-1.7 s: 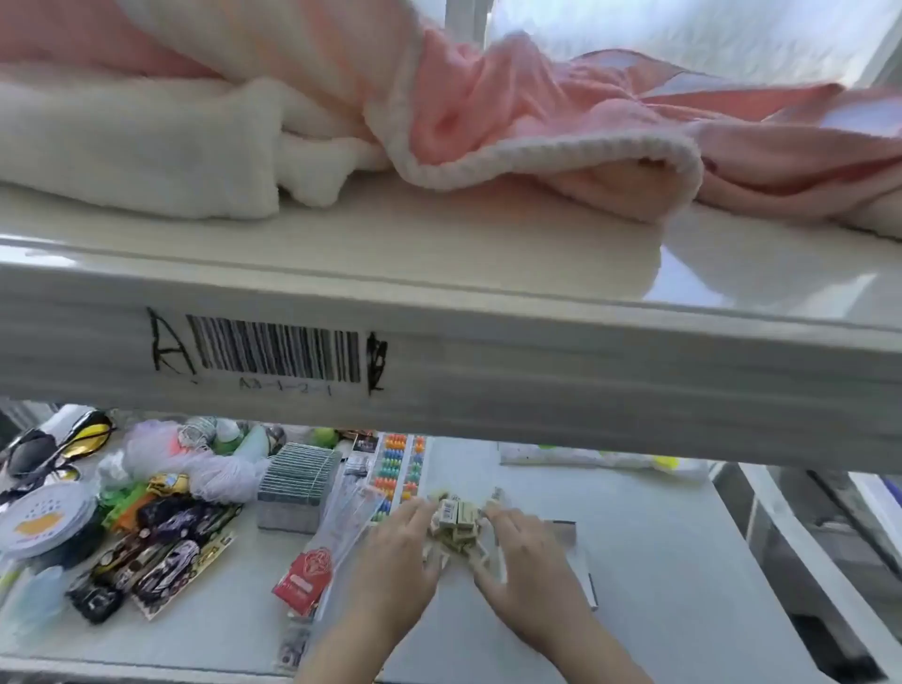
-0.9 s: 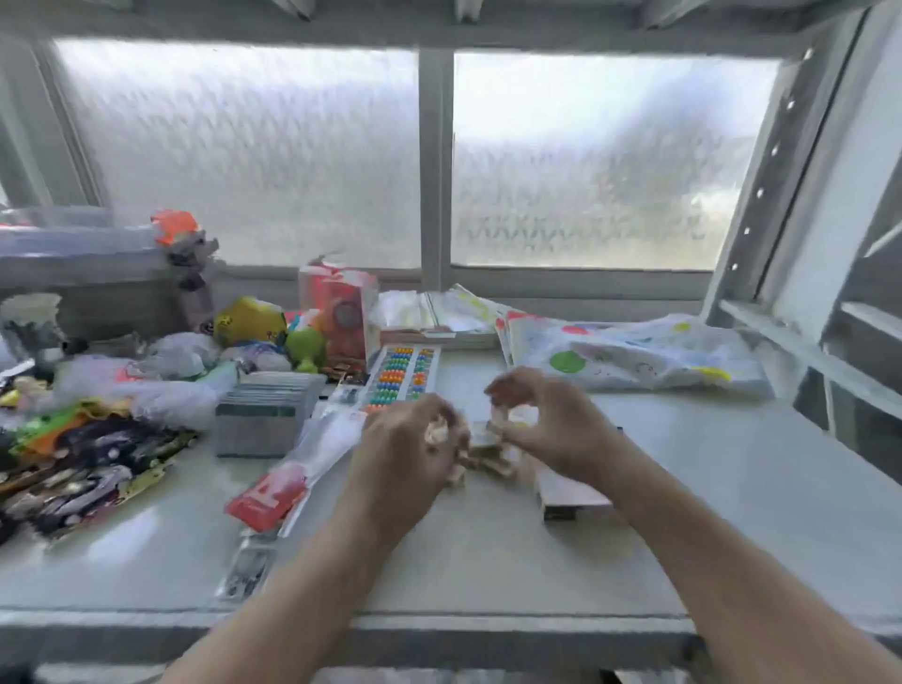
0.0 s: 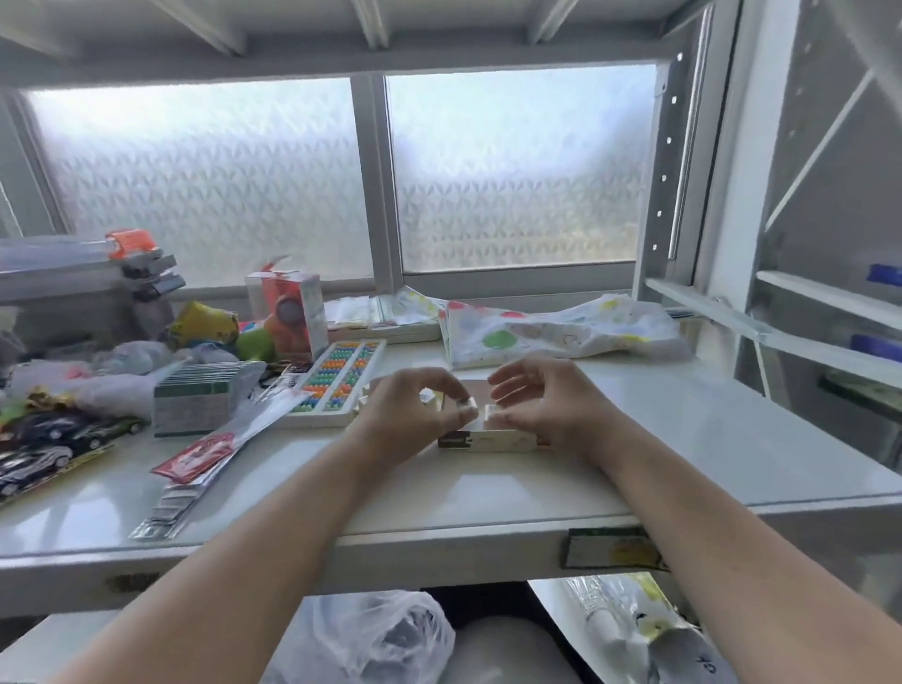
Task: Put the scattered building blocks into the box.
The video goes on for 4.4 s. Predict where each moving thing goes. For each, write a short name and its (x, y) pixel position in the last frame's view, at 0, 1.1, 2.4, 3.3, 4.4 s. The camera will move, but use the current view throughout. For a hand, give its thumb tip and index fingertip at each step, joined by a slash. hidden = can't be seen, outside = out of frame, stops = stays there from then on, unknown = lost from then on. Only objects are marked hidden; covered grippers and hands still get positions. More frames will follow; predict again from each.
cream block with barcode: hidden hidden (383, 394) (495, 381) (512, 386)
cream block with barcode: hidden (399, 403) (413, 396) (522, 396) hidden
left hand: (476, 408)/(469, 402) (381, 369)/(395, 366) (390, 393)/(401, 381) (494, 394)/(499, 367) (493, 401)/(494, 379)
right hand: (490, 423)/(491, 386) (399, 388)/(386, 385) (404, 412)/(401, 396) (517, 388)/(506, 382) (519, 398)/(490, 378)

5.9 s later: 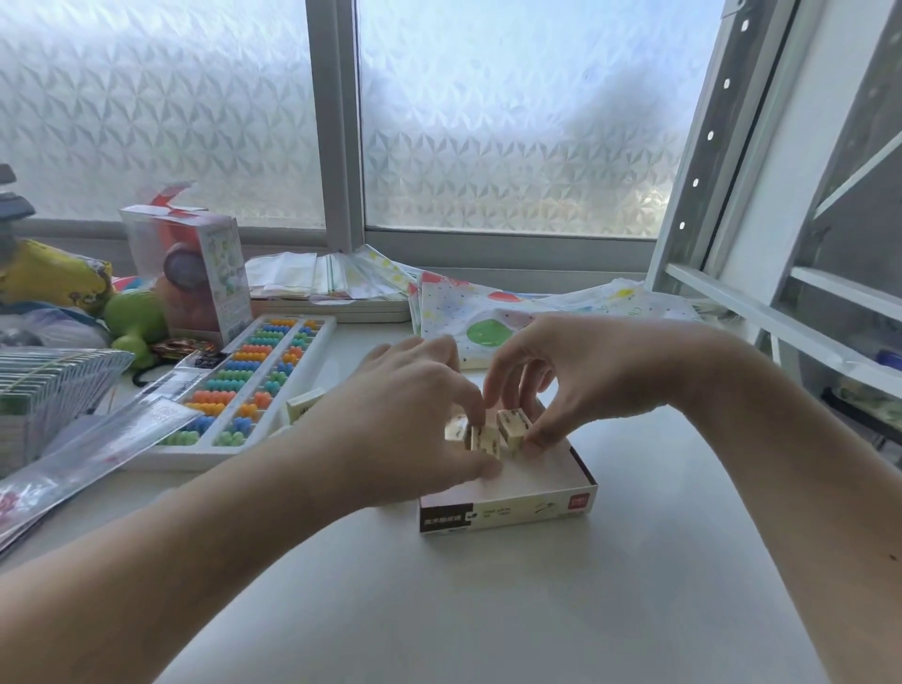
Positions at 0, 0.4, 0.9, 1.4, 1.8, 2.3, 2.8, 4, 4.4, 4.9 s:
cream block with barcode: (455, 430) (444, 434) (420, 442) stops
cream block with barcode: (485, 441) (463, 435) (449, 442) stops
cream block with barcode: (512, 427) (501, 426) (477, 438) stops
cream block with barcode: hidden hidden (355, 420) (357, 416) (366, 380) (384, 349) (436, 425) (457, 482) stops
cream block with barcode: hidden hidden (405, 400) (407, 403) (409, 405) (459, 364) (502, 410) (505, 478) stops
cream block with barcode: hidden hidden (307, 405) (307, 405) (307, 405) (307, 405) (307, 405) (307, 405) (307, 405) (362, 370)
cream block with barcode: hidden hidden hidden hidden (373, 423) (373, 423) (373, 423) (373, 423) (373, 423) (452, 372)
left hand: (518, 459)/(501, 416) (496, 444)/(467, 409) (327, 373)/(340, 365) (372, 427)/(362, 408) (373, 387)/(365, 378) (409, 356)/(404, 348) (428, 457)/(442, 413) (331, 397)/(349, 388) (331, 392)/(346, 388) (367, 360)/(389, 344)
right hand: (519, 452)/(486, 410) (509, 452)/(473, 405) (476, 460)/(450, 415) (403, 365)/(386, 376) (420, 400)/(398, 400) (462, 371)/(438, 366) (523, 424)/(489, 399) (352, 421)/(355, 390) (361, 435)/(348, 397) (471, 367)/(445, 374)

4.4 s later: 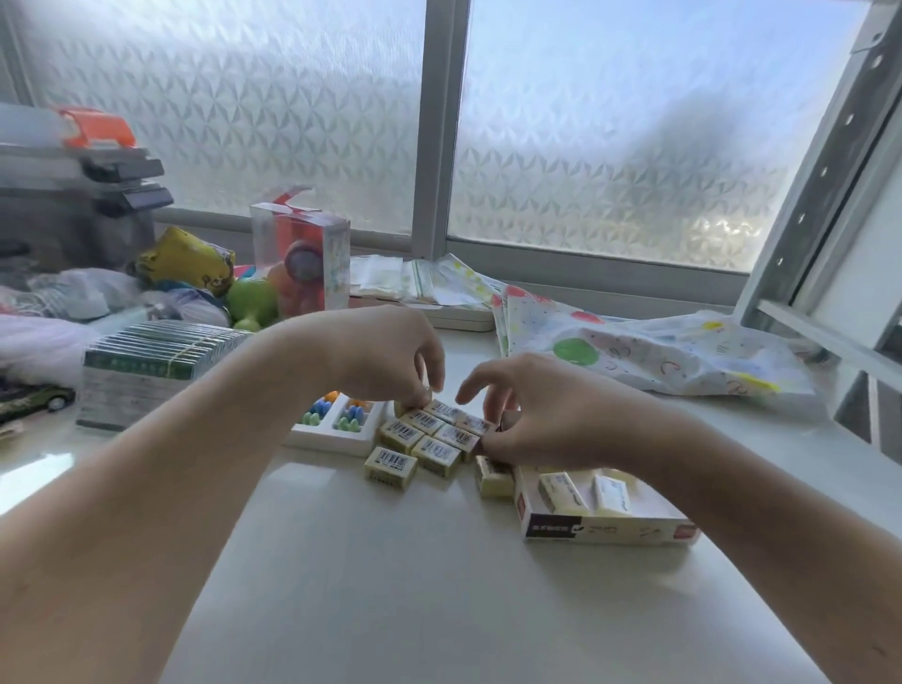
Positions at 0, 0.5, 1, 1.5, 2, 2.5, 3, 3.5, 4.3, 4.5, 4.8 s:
cream block with barcode: (410, 402) (470, 375) (552, 444) (550, 441) (536, 496) (538, 504) stops
cream block with barcode: (475, 424) (559, 386) (601, 440) (612, 442) (645, 503) (654, 506) stops
cream block with barcode: (421, 422) (421, 422) (421, 422) (421, 422) (421, 422) (421, 422) (428, 422) (470, 428) (548, 440) (552, 449) (547, 454)
cream block with barcode: (457, 439) (457, 439) (457, 439) (457, 439) (457, 439) (457, 439) (455, 434) (582, 362) (596, 434) (600, 442) (596, 456)
left hand: (434, 392)/(445, 389) (478, 366)/(497, 353) (576, 446)/(583, 437) (552, 450)/(596, 434) (592, 521)/(564, 474) (512, 364)/(517, 368) (452, 431)/(447, 404) (449, 406)/(467, 377) (560, 456)/(571, 425) (566, 465)/(575, 437) (568, 488)/(575, 447)
right hand: (466, 437)/(451, 399) (580, 384)/(553, 388) (580, 419)/(592, 429) (607, 457)/(589, 428) (654, 516)/(642, 486) (587, 419)/(588, 423) (453, 439)/(441, 420) (566, 362)/(527, 364) (603, 451)/(572, 419) (606, 459)/(575, 436) (598, 476)/(563, 448)

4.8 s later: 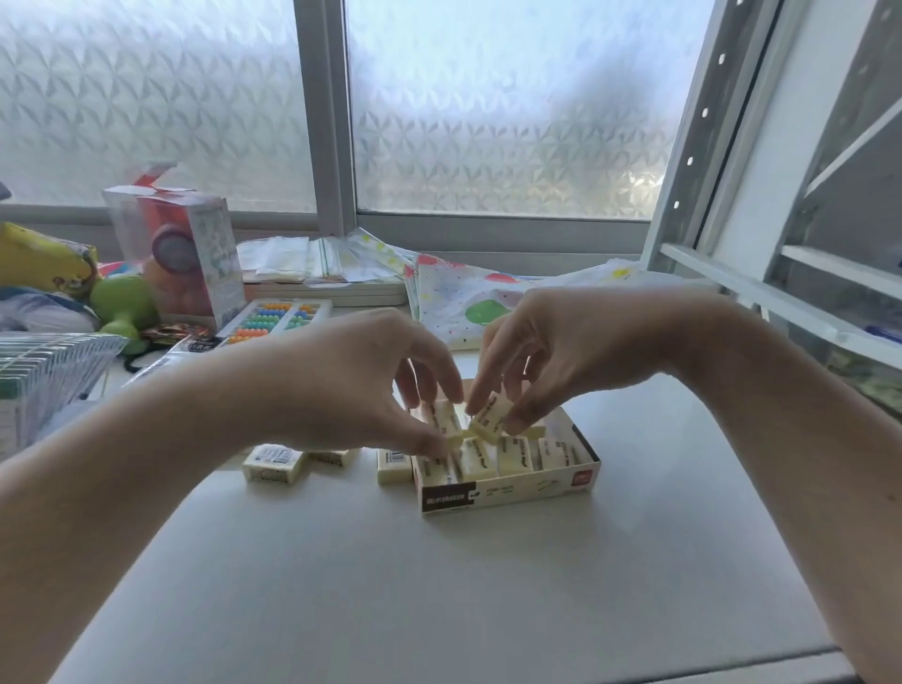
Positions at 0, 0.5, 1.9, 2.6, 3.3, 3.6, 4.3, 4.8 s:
cream block with barcode: (441, 419) (433, 427) hidden (437, 449) stops
cream block with barcode: (493, 413) (516, 409) hidden (504, 399) stops
cream block with barcode: hidden hidden (355, 397) (428, 364) (454, 397) (454, 408) (452, 403) (453, 410)
cream block with barcode: (393, 465) (393, 465) (391, 447) (520, 377) (525, 390) (497, 402) (492, 427) (493, 425)
left hand: (463, 449)/(471, 407) (457, 443)/(468, 421) (372, 409)/(371, 386) (416, 397)/(452, 353) (475, 419)/(476, 380) (467, 411)/(479, 395) (483, 432)/(480, 387) (413, 334)/(414, 331)
right hand: (496, 433)/(460, 410) (512, 400)/(491, 392) (357, 468)/(366, 435) (548, 384)/(500, 366) (539, 406)/(501, 390) (510, 419)/(512, 403) (494, 447)/(492, 417) (486, 441)/(503, 421)

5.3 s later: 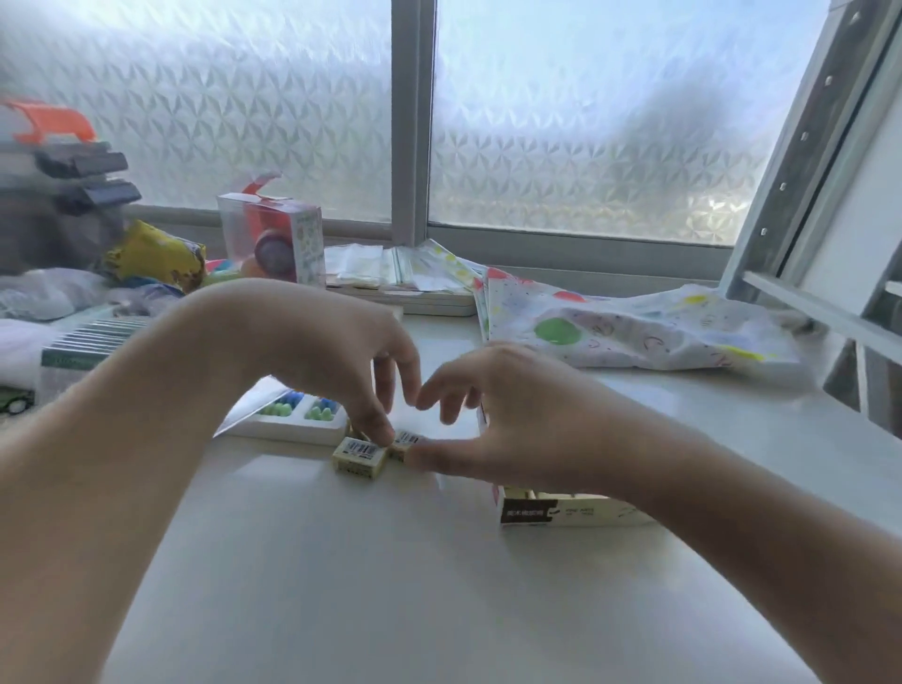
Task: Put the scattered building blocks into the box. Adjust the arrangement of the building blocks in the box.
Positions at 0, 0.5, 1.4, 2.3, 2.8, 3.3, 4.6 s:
cream block with barcode: (369, 427) (419, 417) (512, 398) (509, 418) (502, 422) stops
cream block with barcode: (407, 446) (461, 381) (561, 400) (567, 424) (560, 420) stops
cream block with barcode: (359, 456) (359, 456) (359, 456) (359, 456) (359, 456) (527, 392) (573, 476)
left hand: (397, 453)/(417, 415) (404, 412)/(438, 385) (508, 419)/(511, 400) (529, 427)/(502, 422) (362, 501)/(400, 446) (525, 407)/(545, 374) (580, 431)/(600, 419)
right hand: (404, 450)/(411, 403) (450, 389)/(436, 366) (587, 410)/(564, 397) (573, 408)/(555, 401) (553, 406)/(543, 410) (560, 381)/(547, 372) (588, 439)/(565, 405)

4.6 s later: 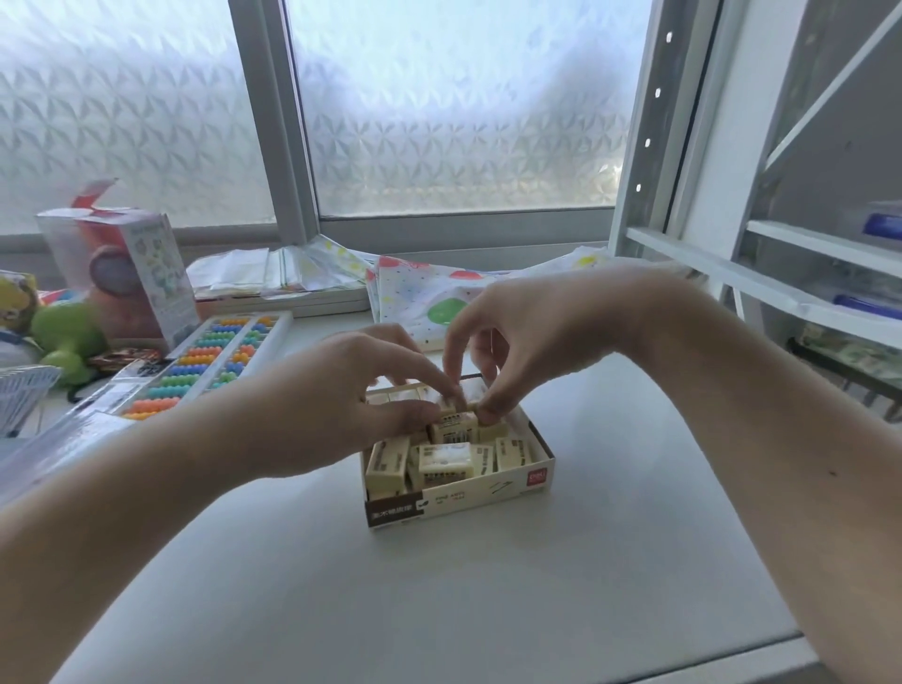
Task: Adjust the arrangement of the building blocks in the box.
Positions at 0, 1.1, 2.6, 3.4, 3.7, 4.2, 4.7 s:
cream block with barcode: hidden (477, 415) (457, 407) hidden hidden hidden hidden
left hand: (452, 413)/(474, 396) (436, 390)/(440, 386) (438, 379)/(426, 322) (455, 406)/(470, 387) (439, 397)/(448, 374) (440, 396)/(443, 372) (434, 371)/(412, 296)
right hand: (469, 418)/(445, 388) (476, 432)/(468, 405) (428, 358)/(405, 323) (474, 413)/(460, 389) (475, 413)/(461, 385) (483, 399)/(473, 404) (413, 343)/(406, 348)

